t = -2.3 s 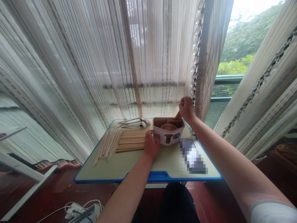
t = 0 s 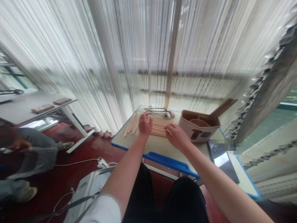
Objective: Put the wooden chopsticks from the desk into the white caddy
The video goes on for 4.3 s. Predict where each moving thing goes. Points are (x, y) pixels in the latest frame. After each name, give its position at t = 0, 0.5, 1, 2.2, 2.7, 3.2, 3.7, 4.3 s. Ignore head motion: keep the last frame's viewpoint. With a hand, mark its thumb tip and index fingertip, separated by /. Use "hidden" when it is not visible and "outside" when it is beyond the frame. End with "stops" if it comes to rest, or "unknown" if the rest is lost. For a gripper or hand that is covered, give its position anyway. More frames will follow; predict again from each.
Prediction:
dark wooden chopstick: (158, 135) (156, 137) (156, 138) (223, 89) (222, 95) (218, 102) (217, 106) hidden
left hand: (150, 118)/(149, 116) (148, 124)/(147, 121) (146, 124)/(144, 121) (185, 127)/(181, 119) (185, 127)/(182, 119) (184, 126)/(182, 120) (184, 126)/(182, 120) (155, 113)/(154, 110)
right hand: (168, 131)/(164, 130) (163, 138)/(162, 139) (164, 137)/(164, 138) (215, 99)/(211, 100) (221, 95)/(231, 80) (230, 93)/(231, 83) (223, 103)/(220, 98) (178, 122)/(175, 116)

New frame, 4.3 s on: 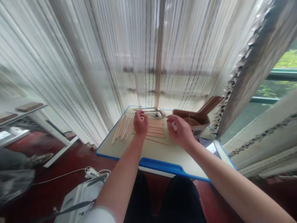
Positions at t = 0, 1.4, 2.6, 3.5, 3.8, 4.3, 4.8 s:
light wooden chopstick: (156, 141) (172, 131) (155, 133) (149, 141) (149, 140) (159, 140) (159, 140)
left hand: (145, 115)/(144, 112) (131, 124)/(130, 122) (142, 135)/(148, 130) (136, 131)/(138, 129) (123, 132)/(124, 128) (108, 134)/(110, 130) (110, 133)/(112, 129)
right hand: (169, 125)/(166, 118) (172, 129)/(171, 131) (166, 136)/(161, 135) (158, 140)/(154, 140) (155, 139)/(153, 141) (129, 134)/(128, 132) (126, 136)/(124, 132)

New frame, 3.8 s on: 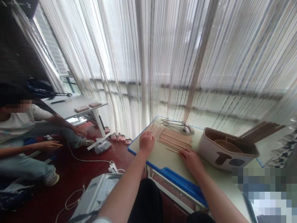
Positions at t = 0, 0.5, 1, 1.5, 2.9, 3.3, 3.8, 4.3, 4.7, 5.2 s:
light wooden chopstick: (174, 151) (182, 148) stops
left hand: (152, 136)/(153, 133) (140, 135)/(141, 132) (141, 135)/(143, 132) (142, 135)/(144, 133) (151, 138)/(151, 135) (149, 137)/(149, 134) (153, 134)/(153, 134) (154, 134)/(154, 135) (155, 135)/(154, 136) (159, 135)/(160, 134)
right hand: (181, 152)/(178, 153) (157, 140)/(156, 137) (154, 140)/(153, 136) (151, 144)/(151, 142) (156, 148)/(158, 151) (158, 144)/(159, 147) (156, 145)/(156, 147) (160, 143)/(161, 146) (166, 145)/(166, 147) (170, 136)/(169, 138)

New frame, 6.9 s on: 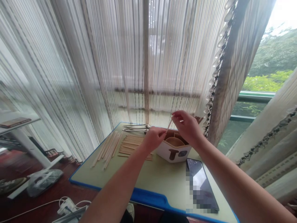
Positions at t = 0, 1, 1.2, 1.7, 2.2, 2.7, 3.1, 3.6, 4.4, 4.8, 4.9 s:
light wooden chopstick: (169, 125) (167, 136) stops
light wooden chopstick: hidden hidden hidden (138, 157) (141, 158) (137, 154) (128, 135) (157, 126) (177, 125) (177, 130) (177, 130)
left hand: (165, 133)/(168, 133) (147, 137)/(148, 137) (141, 148)/(141, 145) (130, 157)/(133, 154) (132, 159)/(134, 159) (132, 155)/(134, 152) (137, 155)/(139, 153) (152, 140)/(154, 138) (164, 138)/(165, 134) (164, 139)/(164, 136) (164, 139)/(164, 137)
right hand: (174, 117)/(172, 115) (169, 131)/(167, 131) (168, 135)/(165, 129) (146, 160)/(144, 159) (149, 157)/(148, 158) (148, 150)/(148, 148) (140, 139)/(138, 137) (164, 106)/(162, 105) (180, 114)/(176, 113) (180, 122)/(177, 122) (180, 123)/(177, 124)

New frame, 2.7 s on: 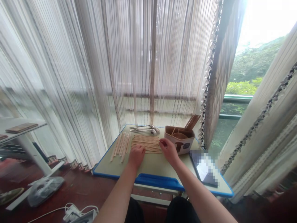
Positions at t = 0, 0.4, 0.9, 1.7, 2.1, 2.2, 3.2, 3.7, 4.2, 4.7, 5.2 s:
light wooden chopstick: (151, 152) (151, 152) (151, 152) (151, 152) (151, 152) (151, 152) (151, 152) (145, 149) (193, 123) (185, 120) (176, 126)
light wooden chopstick: (151, 146) (146, 128) (167, 122) (182, 121) (181, 125) (181, 125) (180, 128) stops
left hand: (145, 149)/(146, 147) (150, 148)/(151, 146) (163, 134)/(163, 133) (171, 133)/(172, 130) (172, 133)/(171, 132) (172, 133)/(171, 132) (139, 144)/(140, 142) (136, 146)/(136, 143) (158, 134)/(157, 131) (166, 136)/(165, 133) (166, 136)/(165, 133)
right hand: (160, 142)/(159, 141) (157, 130)/(154, 130) (174, 106)/(172, 105) (184, 112)/(181, 112) (183, 119)/(181, 119) (183, 120)/(181, 120) (151, 150)/(150, 149) (156, 150)/(157, 152) (207, 132)/(196, 127) (190, 116)/(188, 118) (176, 125)/(176, 127)

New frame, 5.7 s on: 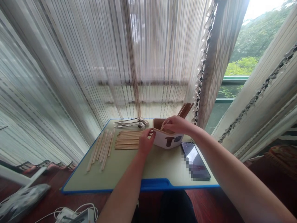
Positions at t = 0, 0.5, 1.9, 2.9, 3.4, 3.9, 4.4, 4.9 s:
light wooden chopstick: (127, 149) (127, 149) (133, 150) (193, 116) (173, 125) (169, 121) (165, 126) (163, 126)
left hand: (154, 132)/(154, 129) (155, 132)/(154, 130) (123, 146)/(124, 141) (152, 128)/(150, 123) (155, 134)/(154, 130) stops
right hand: (165, 127)/(163, 128) (163, 123)/(163, 126) (143, 150)/(143, 151) (219, 113)/(216, 113) (185, 120)/(185, 120) (172, 116)/(173, 116) (165, 124)/(164, 124) (165, 124)/(163, 122)

